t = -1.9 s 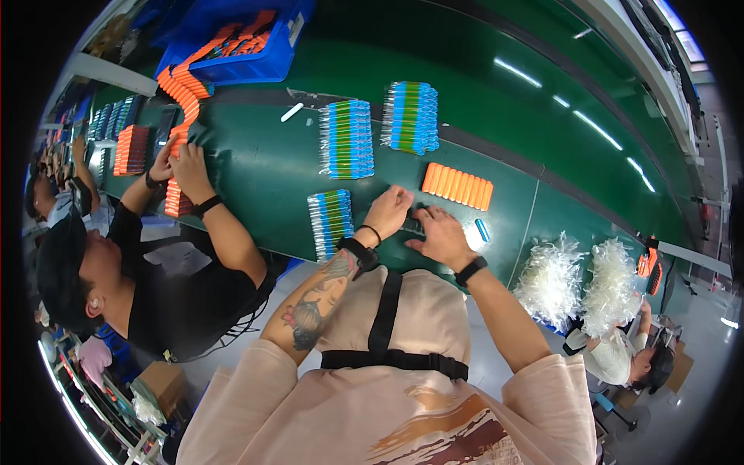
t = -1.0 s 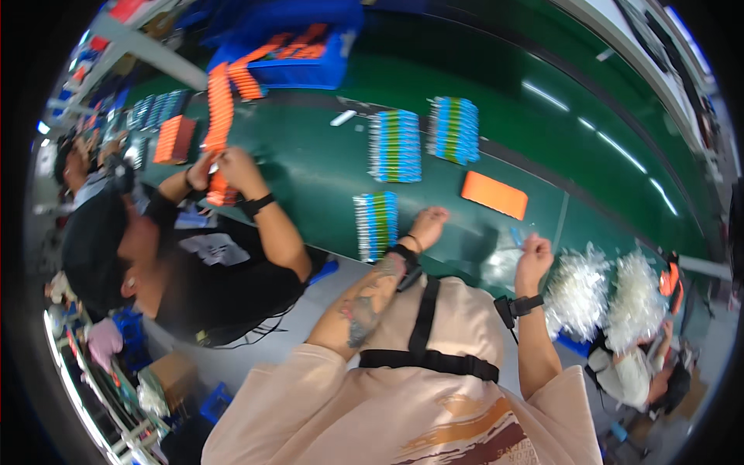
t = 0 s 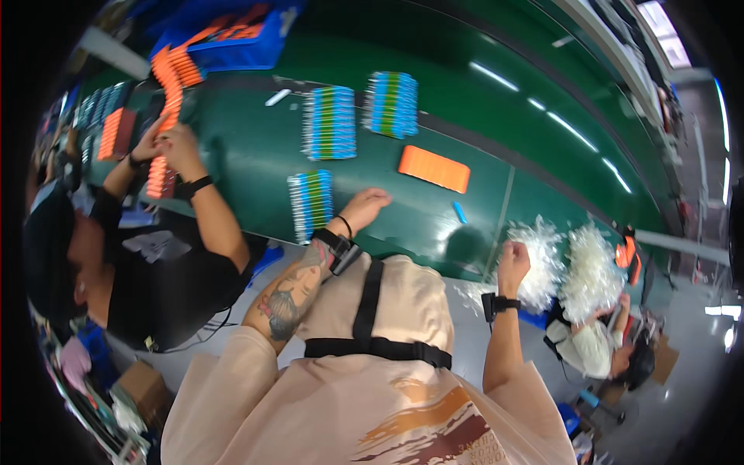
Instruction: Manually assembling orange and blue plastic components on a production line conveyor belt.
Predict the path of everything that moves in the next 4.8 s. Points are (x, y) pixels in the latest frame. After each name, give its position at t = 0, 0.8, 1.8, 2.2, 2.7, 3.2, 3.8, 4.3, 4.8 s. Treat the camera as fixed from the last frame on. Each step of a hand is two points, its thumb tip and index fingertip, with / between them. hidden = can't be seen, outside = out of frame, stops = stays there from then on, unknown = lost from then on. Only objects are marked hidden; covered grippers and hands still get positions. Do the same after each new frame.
orange and blue-green strip of plastic pieces: (312, 206) (312, 206) (314, 208) (314, 206) (307, 220) (380, 238) (422, 217) (412, 222) (409, 221)
left hand: (388, 198)/(387, 196) (302, 220)/(298, 213) (304, 223)/(299, 214) (291, 217)/(298, 217) (270, 212)/(279, 209) (356, 233)/(363, 224) (385, 207)/(395, 201) (376, 224)/(381, 210) (382, 226)/(369, 234)
right hand: (507, 243)/(507, 246) (344, 224)/(335, 222) (327, 220)/(325, 221) (310, 226)/(319, 226) (313, 228)/(308, 222) (407, 245)/(396, 241) (454, 234)/(452, 228) (442, 237)/(441, 231) (449, 216)/(455, 213)

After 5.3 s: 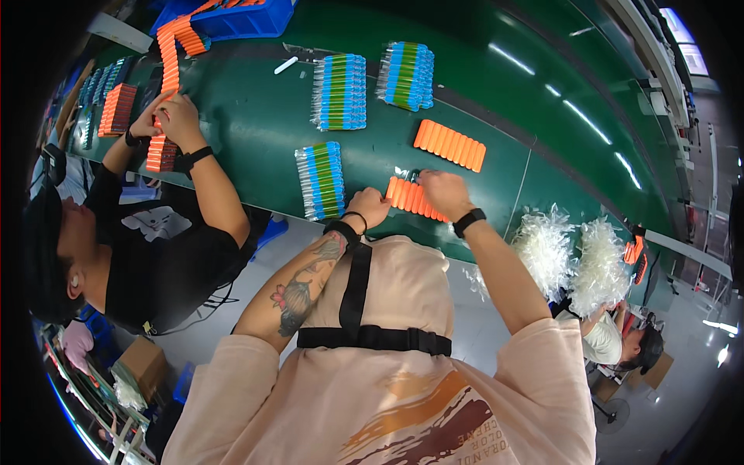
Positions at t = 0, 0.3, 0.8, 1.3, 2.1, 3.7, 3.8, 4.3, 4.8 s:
orange and blue-green strip of plastic pieces: (416, 199) (416, 204) (415, 202) (410, 205) (411, 201) (393, 177) (399, 176) (403, 175) (408, 179)
small blue scraper tool: (417, 178) hidden hidden hidden hidden (468, 203) (468, 203) hidden hidden
left hand: (387, 200)/(377, 212) (386, 198)/(377, 210) (386, 197)/(378, 209) (390, 197)/(383, 209) (390, 196)/(383, 208) (396, 180)/(394, 171) (397, 178)/(398, 173) (397, 174)/(390, 184) (399, 172)/(395, 180)
right hand: (425, 184)/(428, 182) (440, 196)/(441, 193) (430, 192)/(429, 189) (401, 184)/(404, 183) (403, 184)/(404, 183) (406, 188)/(407, 175) (404, 180)/(404, 175) (403, 184)/(413, 185) (408, 187)/(422, 183)

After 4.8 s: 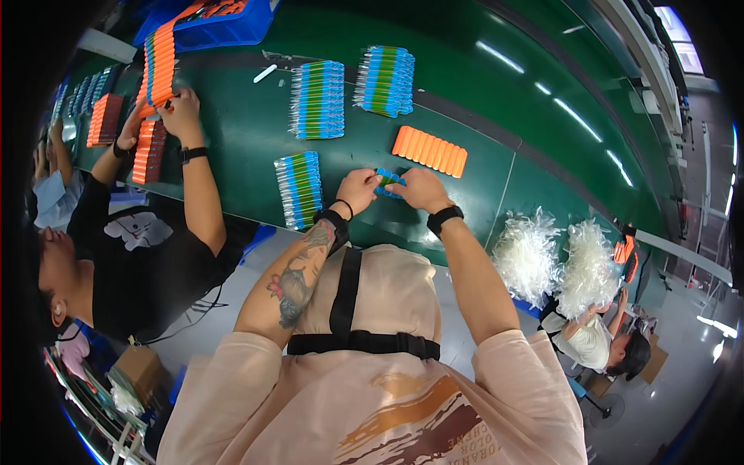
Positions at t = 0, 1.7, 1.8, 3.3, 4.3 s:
orange and blue-green strip of plastic pieces: (388, 184) (397, 185) (396, 185) (403, 184) (413, 191)
left hand: (379, 177)/(375, 184) (377, 174)/(375, 181) (377, 174)/(375, 180) (376, 186)/(386, 169) (385, 171)/(384, 169)
right hand: (388, 191)/(403, 187) (402, 188)/(420, 194) (402, 187)/(420, 193) (426, 203)/(424, 190) (441, 192)/(448, 181)

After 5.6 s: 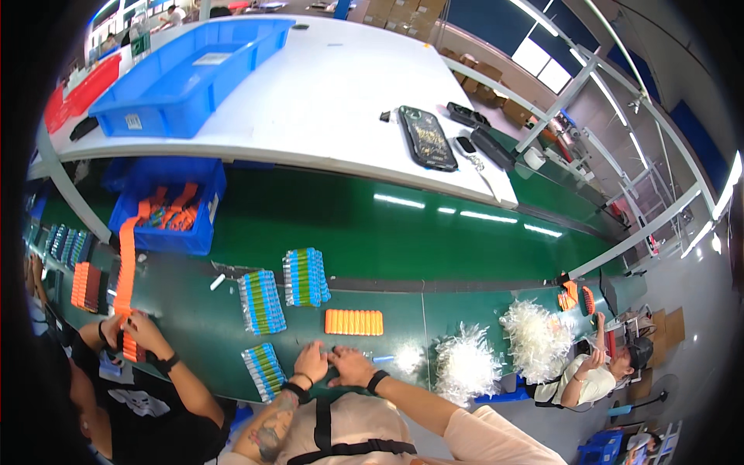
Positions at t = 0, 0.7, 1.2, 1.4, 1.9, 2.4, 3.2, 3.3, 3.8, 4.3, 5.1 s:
orange and blue-green strip of plastic pieces: (265, 371) (265, 371) (265, 371) (265, 371) (265, 371) (265, 371) (265, 371) (265, 371) (267, 374) (265, 377) (290, 379)
left hand: (325, 354)/(320, 345) (321, 357)/(317, 353) (326, 359)/(318, 350) (327, 359)/(319, 351) (326, 366)/(319, 358) (259, 379)/(252, 374) (266, 387)/(255, 379) (267, 387)/(256, 379) (266, 386)/(258, 379) (244, 378)/(253, 375) (268, 370)/(269, 361)
right hand: (332, 379)/(331, 358) (337, 352)/(339, 352) (516, 321)/(518, 322) (447, 355)/(457, 357) (368, 349)/(375, 342) (291, 386)/(292, 376) (289, 382)/(287, 375) (290, 382)/(287, 375) (275, 383)/(275, 382) (265, 383)/(262, 382) (319, 384)/(316, 383)

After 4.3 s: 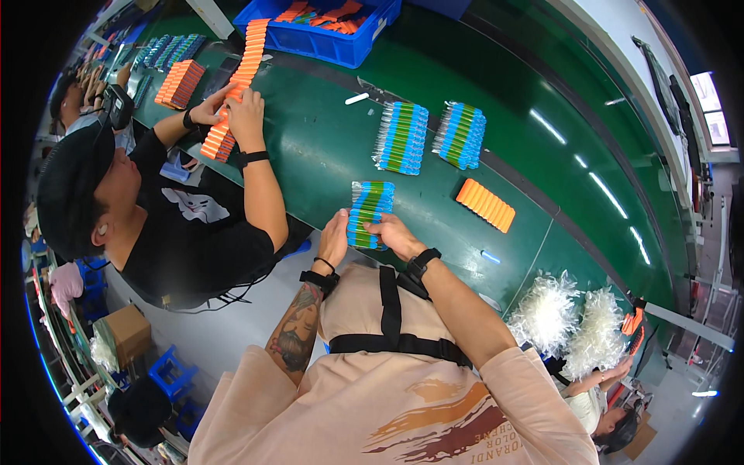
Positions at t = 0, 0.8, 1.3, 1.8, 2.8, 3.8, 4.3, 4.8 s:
orange and blue-green strip of plastic pieces: (371, 217) (404, 230) (457, 245) (449, 253) (448, 251) (442, 248) (440, 250) (448, 249)
left hand: (340, 210)/(349, 211) (376, 211)/(380, 202) (420, 234)/(433, 231) (409, 248)/(420, 234) (424, 254)/(415, 236) (420, 242)/(413, 243) (419, 244)/(413, 242) (421, 235)/(417, 237)
right hand: (364, 224)/(358, 221) (425, 251)/(420, 248) (481, 266)/(477, 259) (468, 272)/(472, 261) (480, 255)/(484, 253) (461, 246)/(466, 246) (438, 234)/(445, 235) (480, 259)/(487, 262)

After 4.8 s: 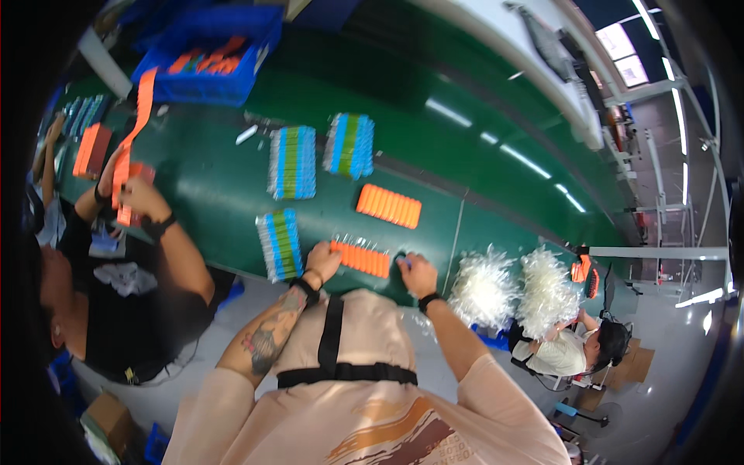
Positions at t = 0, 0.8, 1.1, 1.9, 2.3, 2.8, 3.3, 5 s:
orange and blue-green strip of plastic pieces: (360, 259) (336, 237) (336, 236) (345, 235) (348, 237) (355, 245) (360, 246) (373, 273)
left hand: (334, 252)/(332, 255) (335, 236)/(332, 236) (334, 235)/(329, 242) (336, 232)/(331, 239) (338, 232)/(332, 239) (338, 233)/(333, 239) (340, 230)/(334, 237) (345, 276)/(348, 279)
right hand: (398, 260)/(406, 260) (340, 237)/(341, 234) (334, 241)/(343, 239) (347, 246)/(362, 245) (354, 247)/(368, 245) (362, 244)/(377, 248) (368, 241)/(382, 245) (407, 271)/(407, 271)

